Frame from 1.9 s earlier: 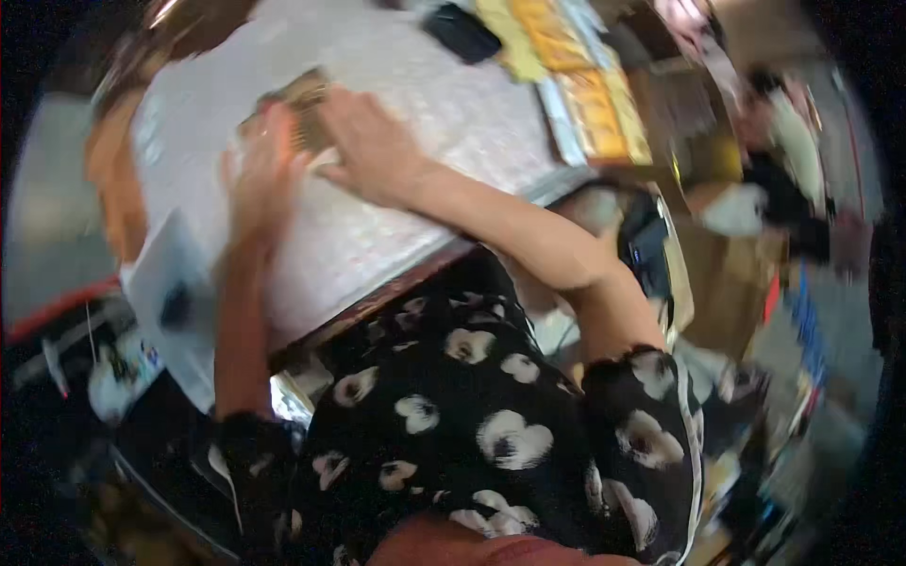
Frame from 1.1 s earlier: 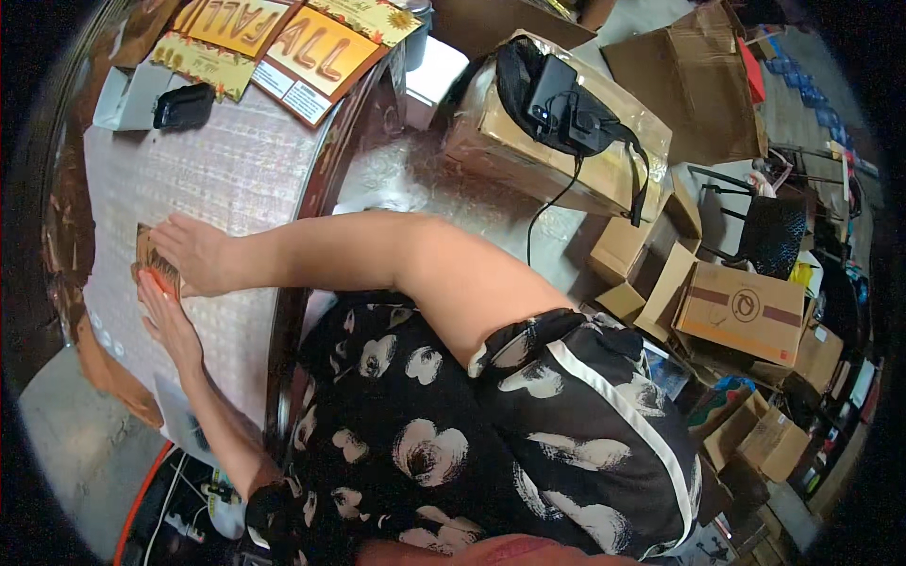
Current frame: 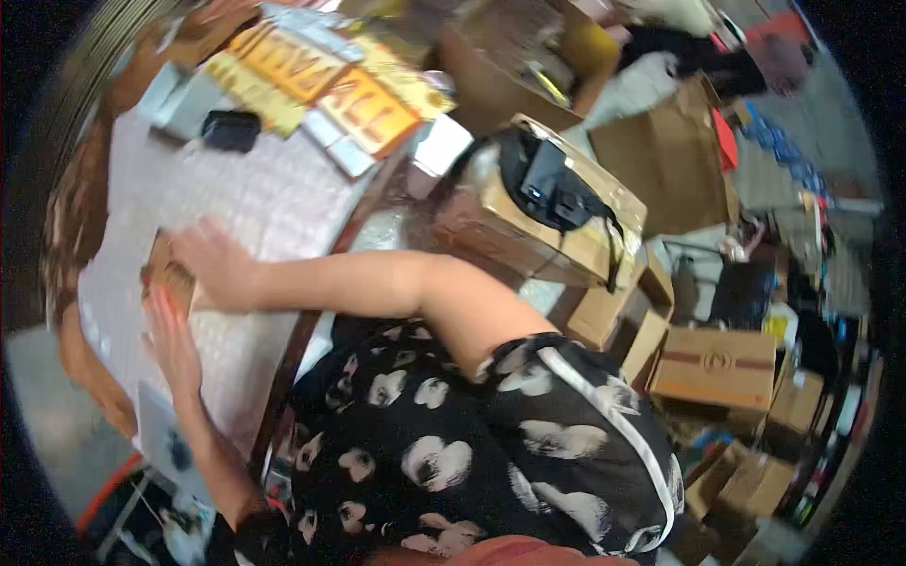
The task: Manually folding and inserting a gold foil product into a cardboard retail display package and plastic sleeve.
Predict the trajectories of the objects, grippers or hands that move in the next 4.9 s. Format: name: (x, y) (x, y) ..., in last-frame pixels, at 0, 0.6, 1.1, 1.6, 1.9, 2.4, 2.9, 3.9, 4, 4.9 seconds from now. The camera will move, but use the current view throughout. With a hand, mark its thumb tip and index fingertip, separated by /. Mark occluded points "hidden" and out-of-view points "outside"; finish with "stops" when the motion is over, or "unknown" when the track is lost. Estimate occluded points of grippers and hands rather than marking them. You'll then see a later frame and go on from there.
gold foil balloon: (168, 275) (177, 283) (182, 278) (179, 280) (173, 283) (177, 273) (188, 254) (178, 273) (179, 271) (188, 259)
left hand: (180, 316)/(157, 288) (195, 312)/(169, 289) (157, 296)/(152, 289) (154, 288)/(153, 284) (170, 307)/(171, 312) (177, 295)/(177, 303) (179, 290)/(167, 290) (168, 293)/(166, 297) (167, 291)/(170, 297) (153, 278)/(161, 284)
right hand: (189, 312)/(176, 250) (213, 312)/(178, 276) (218, 305)/(181, 272) (216, 307)/(179, 275) (217, 302)/(180, 270) (216, 300)/(180, 266) unknown

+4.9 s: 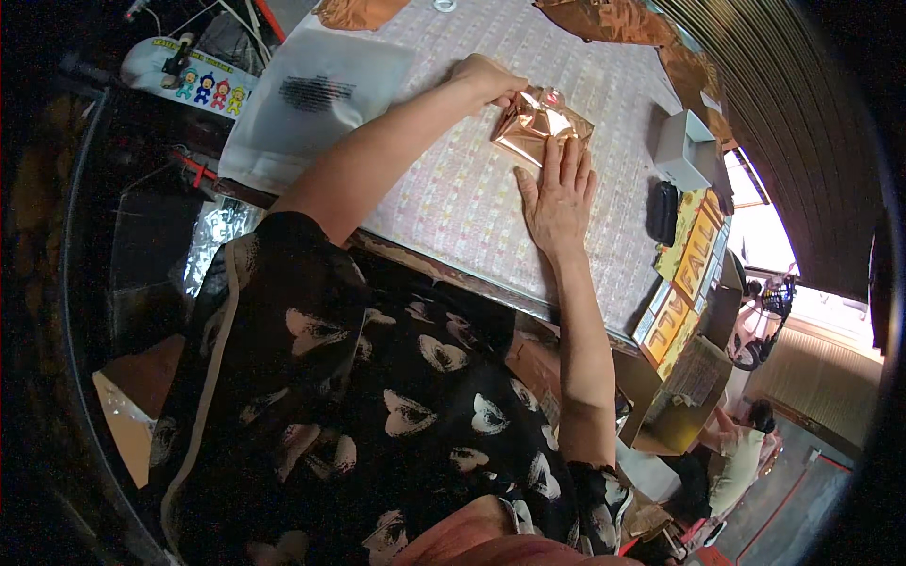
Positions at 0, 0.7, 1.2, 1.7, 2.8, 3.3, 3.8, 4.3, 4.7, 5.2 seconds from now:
gold foil balloon: (544, 130) (543, 128) (542, 125) (546, 128) (535, 165) (527, 161) stops
left hand: (527, 87)/(515, 91) (518, 99)/(512, 101) (516, 106)/(510, 103) (517, 111)/(510, 107) (469, 158)/(490, 147) (508, 92)/(503, 95) (523, 89)/(509, 97) (522, 104)/(513, 98) (523, 97)/(513, 89) (527, 109)/(520, 94)

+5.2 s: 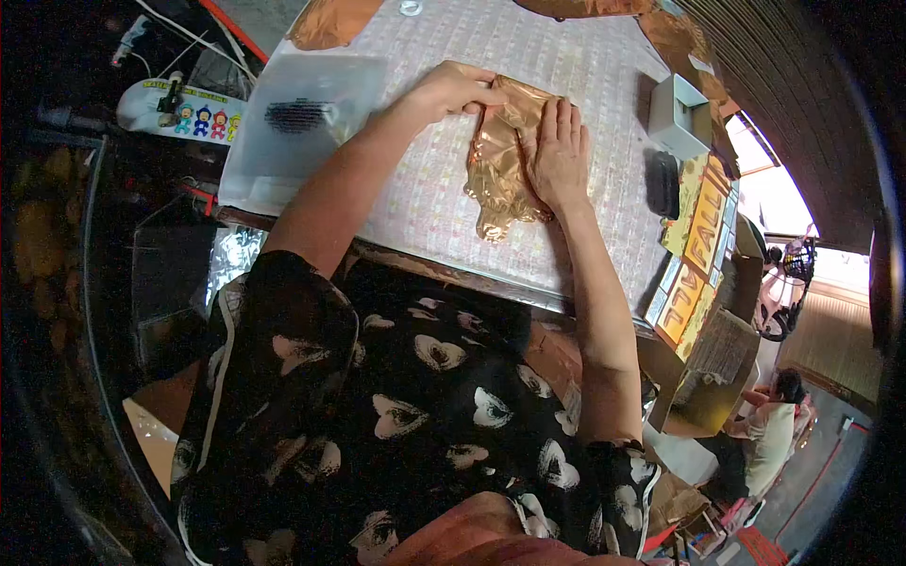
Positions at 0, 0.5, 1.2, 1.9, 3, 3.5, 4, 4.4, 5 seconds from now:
left hand: (508, 100)/(502, 85) (508, 102)/(500, 82) (507, 102)/(500, 82) (494, 103)/(481, 116) (495, 78)/(494, 75) (496, 80)/(495, 75) (506, 97)/(486, 95) (497, 97)/(487, 94) (499, 103)/(499, 84)
right hand: (522, 128)/(555, 98) (523, 128)/(555, 97) (495, 123)/(511, 83) unknown

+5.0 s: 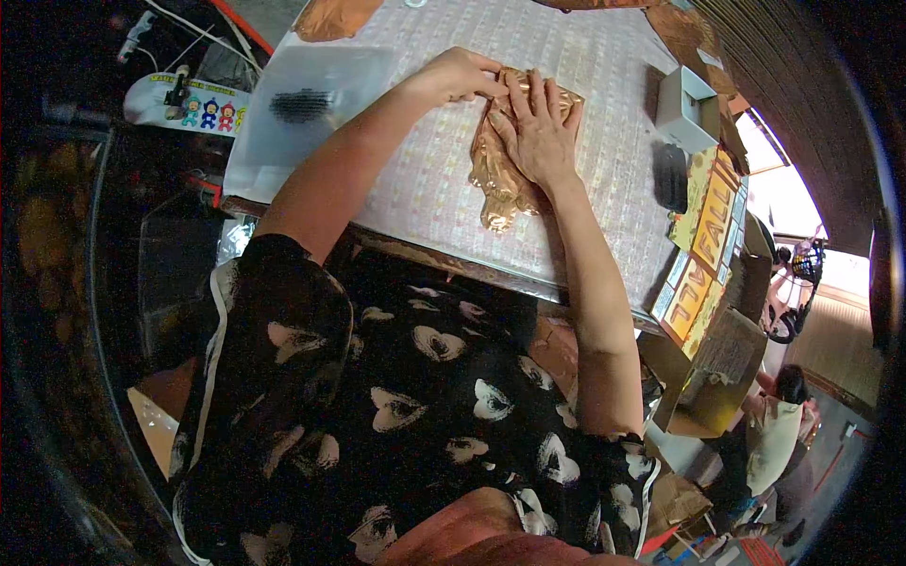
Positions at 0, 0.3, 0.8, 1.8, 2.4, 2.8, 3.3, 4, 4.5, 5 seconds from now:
left hand: (504, 94)/(505, 76) (500, 99)/(504, 74) (507, 102)/(504, 75) (513, 75)/(502, 65) (506, 90)/(521, 65) (506, 99)/(522, 73) (500, 105)/(517, 72) (500, 112)/(524, 93) stops
right hand: (493, 114)/(511, 73) (492, 115)/(509, 75) (496, 117)/(503, 79) (498, 123)/(502, 85) (493, 122)/(508, 92) (490, 119)/(506, 88) (484, 117)/(499, 78) (590, 123)/(576, 93) (609, 139)/(590, 105) (575, 171)/(565, 139)

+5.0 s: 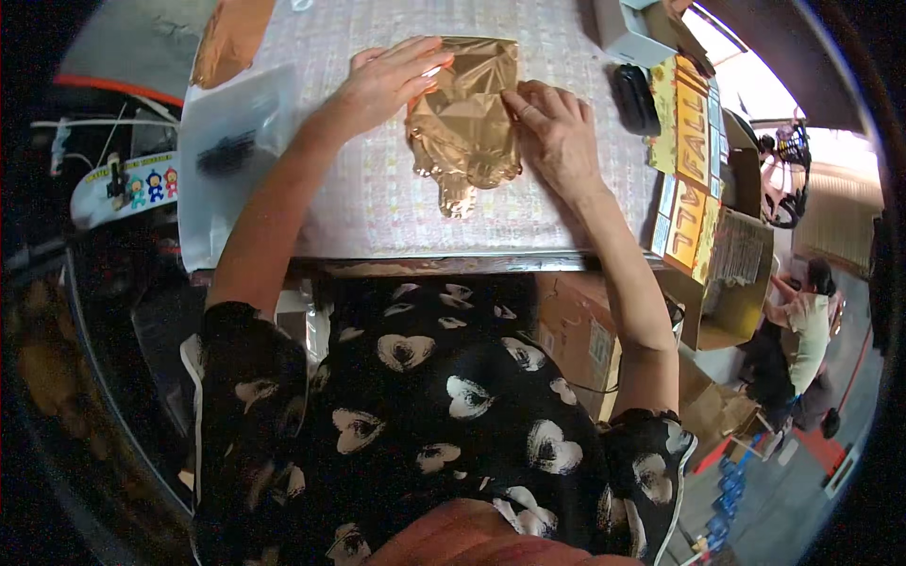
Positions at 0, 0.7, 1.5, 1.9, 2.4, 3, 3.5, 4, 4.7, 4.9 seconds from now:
left hand: (427, 84)/(446, 57) (419, 82)/(439, 57) (420, 83)/(443, 57) (427, 83)/(447, 56) (434, 82)/(452, 56) (432, 64)/(443, 36) (411, 111)/(406, 87) (418, 134)/(401, 86) (435, 63)/(431, 42) (420, 51)/(415, 30)
right hand: (527, 122)/(506, 91) (520, 80)/(512, 56) (544, 80)/(526, 49) (506, 90)/(514, 51) (473, 76)/(497, 34) (476, 83)/(497, 40) unknown

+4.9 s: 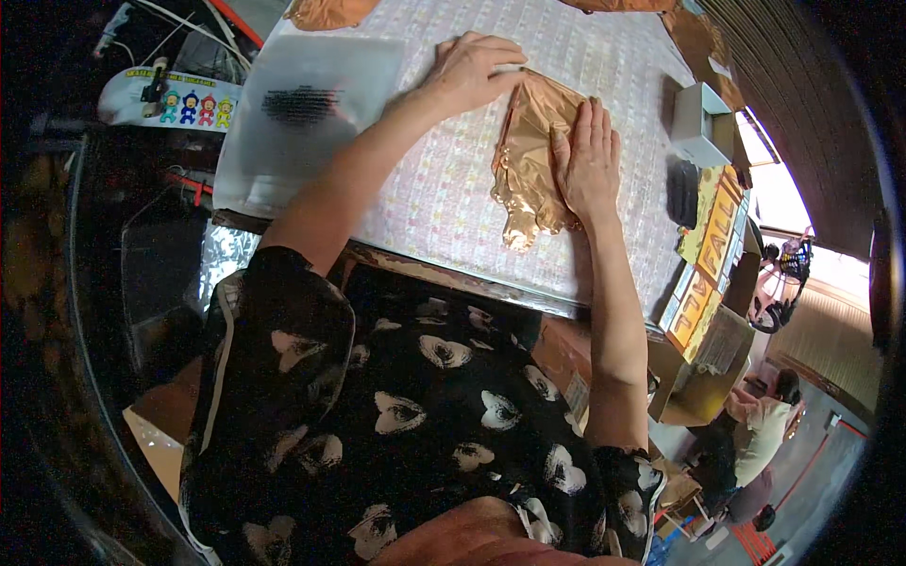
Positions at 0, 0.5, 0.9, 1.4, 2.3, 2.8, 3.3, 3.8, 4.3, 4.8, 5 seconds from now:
left hand: (520, 84)/(522, 62) (520, 73)/(521, 66) (520, 69)/(519, 66) (520, 74)/(511, 69) (526, 98)/(519, 77) (521, 106)/(524, 78) (516, 107)/(496, 93) (527, 116)/(554, 92) (521, 125)/(547, 103) stops
right hand: (558, 133)/(589, 102) (557, 135)/(591, 105) (558, 135)/(590, 102) (556, 130)/(588, 101) (552, 126)/(576, 93) (553, 127)/(574, 94) (551, 126)/(574, 95) (551, 129)/(574, 96) (564, 132)/(584, 99) (605, 148)/(594, 121) (611, 159)/(601, 130)

